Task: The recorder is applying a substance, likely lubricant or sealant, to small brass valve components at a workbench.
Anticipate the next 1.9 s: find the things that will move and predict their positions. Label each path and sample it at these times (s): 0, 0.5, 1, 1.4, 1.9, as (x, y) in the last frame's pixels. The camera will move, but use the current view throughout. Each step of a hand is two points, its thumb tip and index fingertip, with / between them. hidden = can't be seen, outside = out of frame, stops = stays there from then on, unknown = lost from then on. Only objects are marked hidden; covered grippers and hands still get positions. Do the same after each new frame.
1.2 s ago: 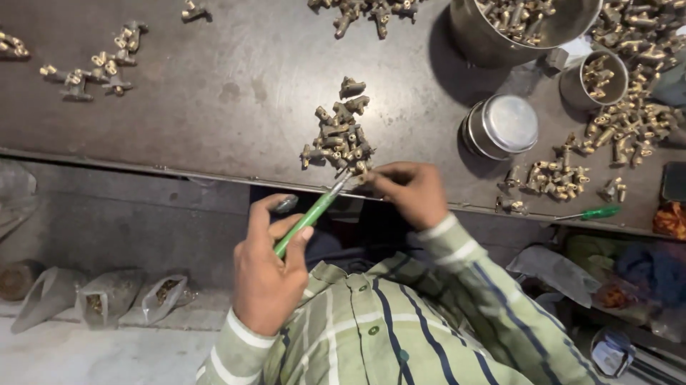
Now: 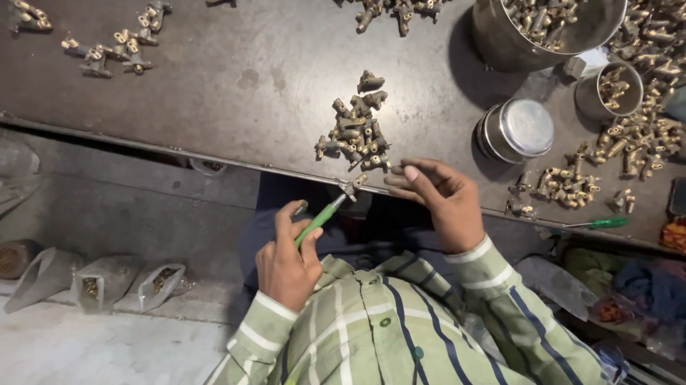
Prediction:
green-handled applicator tool: (319, 219) (387, 199) (461, 229) stops
left hand: (313, 233)/(301, 203) (373, 210)/(353, 175) (384, 217)/(376, 159) (398, 202)/(413, 149) (400, 195)/(411, 142)
right hand: (409, 179)/(400, 165) (446, 170)/(424, 161) (449, 198)/(432, 174) (445, 205)/(427, 178) (439, 200)/(423, 175)

